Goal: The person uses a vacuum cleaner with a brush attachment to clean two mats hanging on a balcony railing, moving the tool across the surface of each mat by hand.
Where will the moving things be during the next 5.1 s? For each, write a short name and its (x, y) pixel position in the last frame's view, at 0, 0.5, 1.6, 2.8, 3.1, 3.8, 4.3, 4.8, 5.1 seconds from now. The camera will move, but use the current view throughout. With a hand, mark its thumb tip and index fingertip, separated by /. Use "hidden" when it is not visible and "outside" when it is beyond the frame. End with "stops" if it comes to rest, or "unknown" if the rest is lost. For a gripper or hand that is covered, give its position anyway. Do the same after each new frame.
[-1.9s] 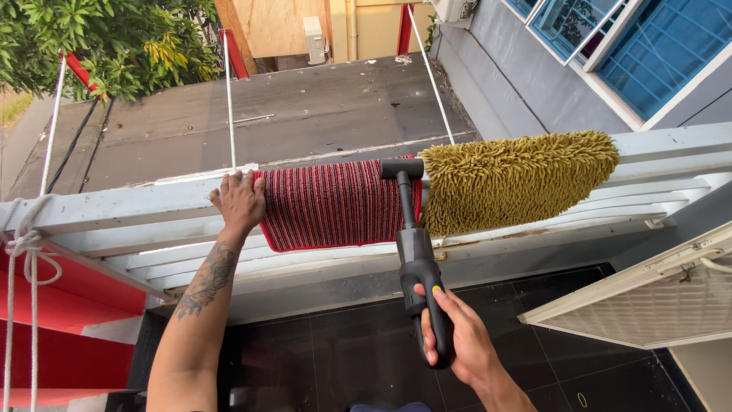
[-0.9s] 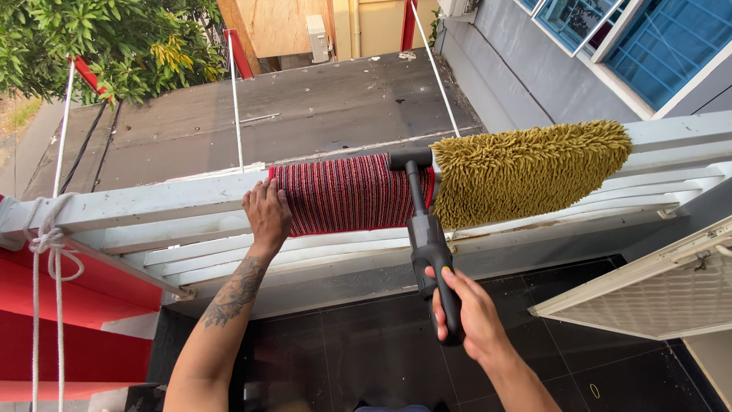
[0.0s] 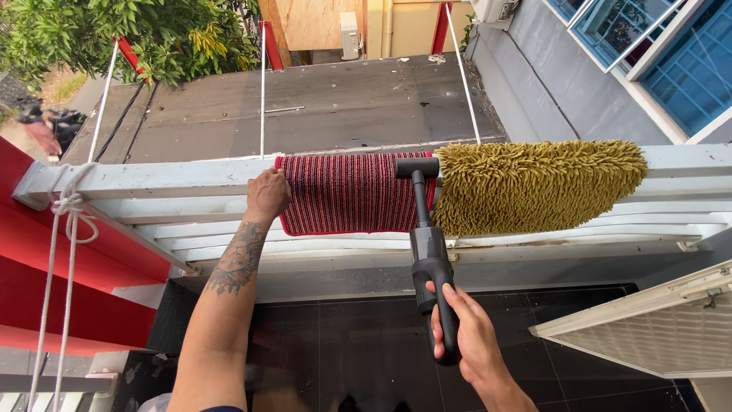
black handheld vacuum cleaner with brush attachment: (430, 257) (432, 263) (418, 230) (419, 246) (419, 238) (413, 246) (408, 251) (403, 253) (400, 234)
left hand: (281, 183)/(280, 183) (283, 183)/(280, 182) (270, 181)/(262, 183) (275, 182)/(261, 191) stops
right hand: (450, 284)/(426, 284) (447, 290)/(424, 289) (430, 250)/(412, 252) (436, 269)/(414, 271) (433, 258)/(415, 261) (425, 271)/(405, 271) (422, 275)/(402, 277) (417, 273)/(396, 275) (412, 248)/(393, 252)

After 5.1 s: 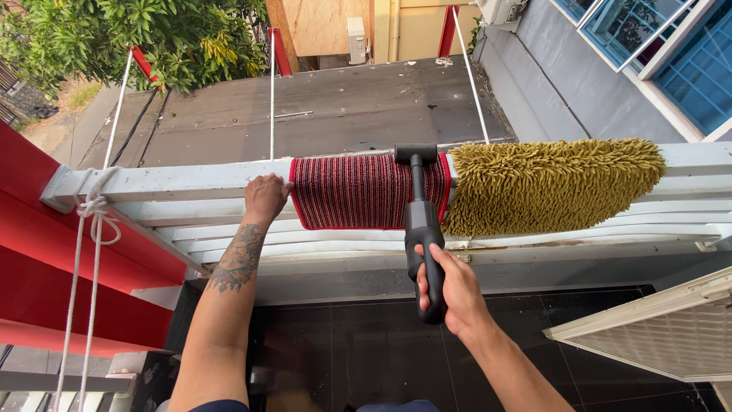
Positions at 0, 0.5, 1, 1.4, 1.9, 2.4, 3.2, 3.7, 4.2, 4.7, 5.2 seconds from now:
black handheld vacuum cleaner with brush attachment: (423, 231) (411, 242) (409, 249) (402, 269) (397, 262) (387, 262) (374, 234) (372, 232) (361, 234) (354, 232) (346, 234)
right hand: (436, 245)/(416, 250) (418, 263)/(400, 264) (423, 267)/(402, 271) (413, 290)/(394, 297) (407, 284)/(388, 291) (396, 283)/(379, 291) (384, 252)/(367, 258) (378, 250)/(363, 259) (367, 249)/(351, 260) (363, 249)/(346, 259) (354, 251)/(337, 261)

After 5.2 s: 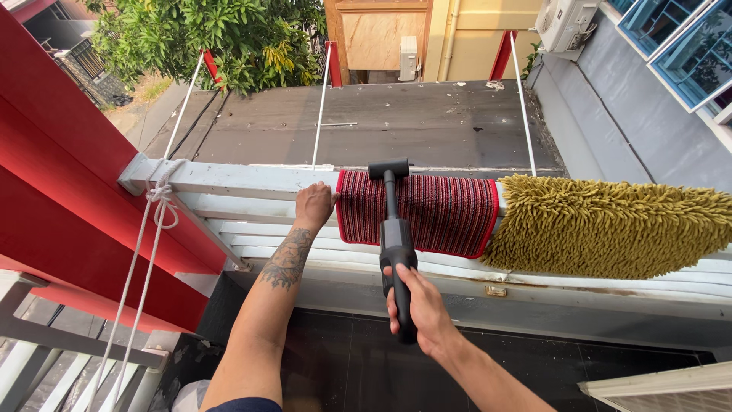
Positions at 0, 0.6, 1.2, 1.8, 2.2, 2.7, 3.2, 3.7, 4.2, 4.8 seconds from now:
black handheld vacuum cleaner with brush attachment: (397, 248) (388, 270) (384, 250) (370, 234) (368, 241) (394, 256) (403, 268) (391, 267) (366, 256) (364, 271)
left hand: (340, 196)/(325, 201) (342, 199)/(326, 198) (341, 195)/(324, 196) (341, 197)/(328, 195) (341, 196)/(328, 194) (341, 199)/(327, 198) (342, 203)/(331, 207) (342, 225)/(341, 226) (337, 238)/(336, 236) (337, 239)/(335, 238)
right hand: (403, 266)/(384, 274) (396, 296)/(376, 303) (393, 270)/(376, 281) (374, 252)/(359, 264) (373, 259)/(359, 271) (413, 276)/(397, 289) (421, 292)/(403, 304) (398, 285)/(381, 295) (365, 274)/(350, 287) (370, 293)/(353, 307)

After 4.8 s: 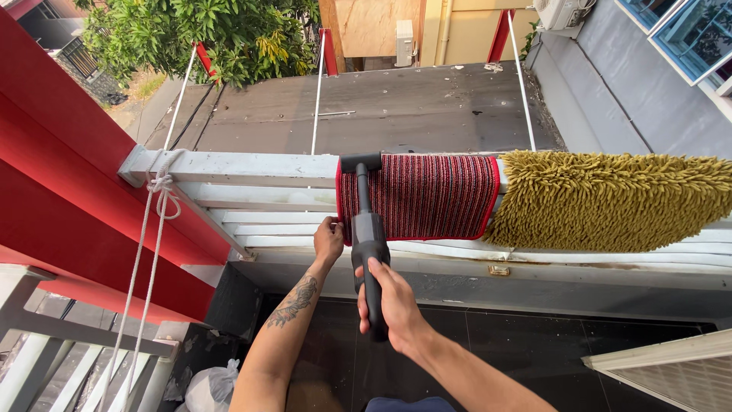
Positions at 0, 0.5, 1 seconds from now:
black handheld vacuum cleaner with brush attachment: (369, 243) (379, 249) (388, 252)
right hand: (376, 263)/(359, 278) (384, 271)/(368, 287) (397, 268)/(380, 282)

